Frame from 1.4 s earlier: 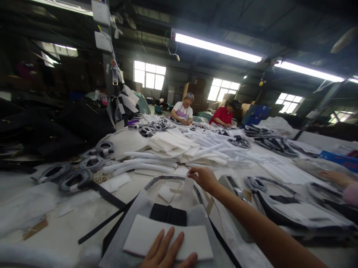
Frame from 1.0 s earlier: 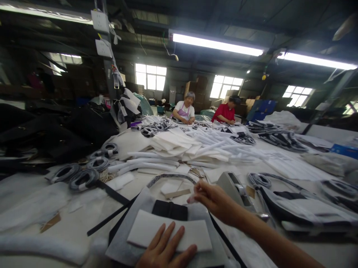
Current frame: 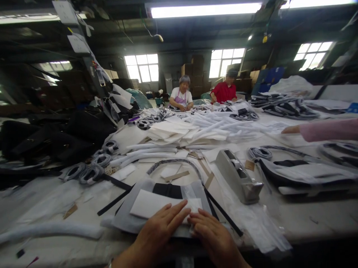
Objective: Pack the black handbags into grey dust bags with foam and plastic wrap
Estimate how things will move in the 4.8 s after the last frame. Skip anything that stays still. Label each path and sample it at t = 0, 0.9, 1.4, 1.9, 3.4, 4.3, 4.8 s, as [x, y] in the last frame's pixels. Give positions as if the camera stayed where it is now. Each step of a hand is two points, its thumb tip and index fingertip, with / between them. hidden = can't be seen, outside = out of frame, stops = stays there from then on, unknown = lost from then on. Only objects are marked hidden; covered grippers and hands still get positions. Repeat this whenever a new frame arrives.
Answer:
translucent plastic wrap strip: [194, 207] [193, 209] [192, 207] [191, 211] [193, 218] [189, 205] [190, 205]
left hand: [185, 241]/[188, 213] [186, 243]/[192, 218] [182, 230]/[191, 217] [179, 233]/[191, 222] [185, 236]/[194, 221] [179, 228]/[189, 222] [179, 229]/[187, 223]
right hand: [197, 233]/[190, 230] outside/[197, 266] unknown

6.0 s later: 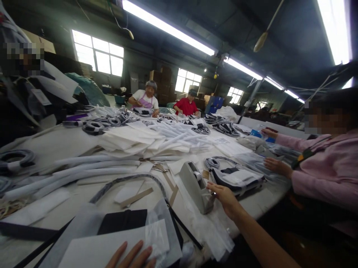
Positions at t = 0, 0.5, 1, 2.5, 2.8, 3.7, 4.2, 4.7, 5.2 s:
black handbag wrapped in tissue and white foam: hidden hidden [111, 249] [113, 248] [113, 247] [116, 248] [116, 237] [124, 230] [118, 214]
translucent plastic wrap strip: hidden hidden [155, 239] [154, 237] [156, 238] [154, 237] [151, 224] [152, 217] [146, 193]
right hand: [207, 184]/[206, 187] [217, 204]/[215, 205] [219, 235]/[213, 235] [151, 207]/[156, 200] [156, 256]/[152, 228] [163, 267]/[147, 255] [157, 265]/[146, 250] outside [198, 232]/[194, 224]

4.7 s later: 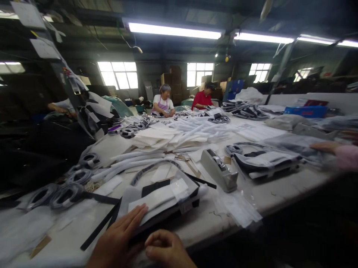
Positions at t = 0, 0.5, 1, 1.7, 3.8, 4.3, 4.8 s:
black handbag wrapped in tissue and white foam: [161, 197] [155, 188] [156, 186] [153, 182] [169, 206] stops
translucent plastic wrap strip: [180, 190] [173, 174] [171, 172] [166, 163] [193, 191] stops
translucent plastic wrap strip: hidden [228, 203] [224, 202] [159, 222] [138, 187] [138, 218] [151, 224]
left hand: [134, 234]/[146, 208] [135, 220]/[140, 198] [136, 218]/[139, 195] [134, 212]/[135, 189] [169, 230]/[173, 221] [169, 242]/[173, 226] [165, 252]/[167, 236]
right hand: [143, 251]/[147, 244] [221, 202]/[216, 196] [203, 204]/[205, 209] [160, 250]/[153, 217] [129, 170]/[132, 168] [146, 226]/[146, 228] [163, 246]/[161, 245]

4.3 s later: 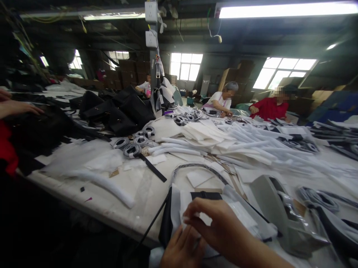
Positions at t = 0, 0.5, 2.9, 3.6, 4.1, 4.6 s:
black handbag wrapped in tissue and white foam: [208, 212] [210, 214] [214, 214] [209, 212] [204, 207] [203, 206]
translucent plastic wrap strip: [242, 214] [241, 216] [244, 218] [240, 216] [232, 212] [231, 208]
translucent plastic wrap strip: [185, 207] [190, 219] [191, 223] [186, 215] [184, 213] [184, 210]
left hand: [201, 249]/[207, 235] [195, 255]/[199, 241] [189, 244]/[195, 229] [188, 245]/[193, 230] [181, 240]/[190, 232] [182, 239]/[189, 231]
right hand: [189, 219]/[189, 221] [197, 249]/[198, 249] unknown

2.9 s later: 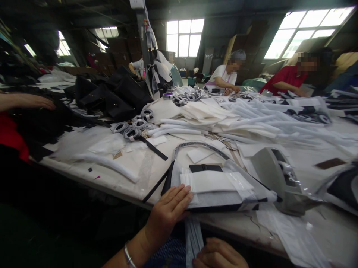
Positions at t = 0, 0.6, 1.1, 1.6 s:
black handbag wrapped in tissue and white foam: [211, 182] [206, 181] [202, 177] [201, 176]
translucent plastic wrap strip: [241, 184] [236, 182] [228, 179] [228, 176]
translucent plastic wrap strip: [189, 191] [185, 184] stops
left hand: [188, 207]/[193, 195] [187, 208]/[191, 196] [180, 204]/[189, 198] [181, 203]/[187, 197]

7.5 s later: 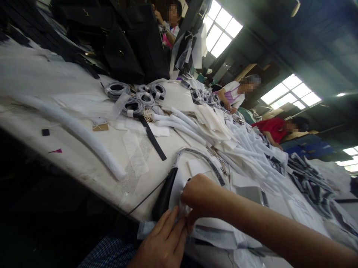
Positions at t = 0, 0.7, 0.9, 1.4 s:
black handbag wrapped in tissue and white foam: [201, 210] [206, 214] stops
right hand: [185, 228]/[192, 206] [189, 209]/[192, 193] [187, 217]/[191, 198] [189, 222]/[187, 192]

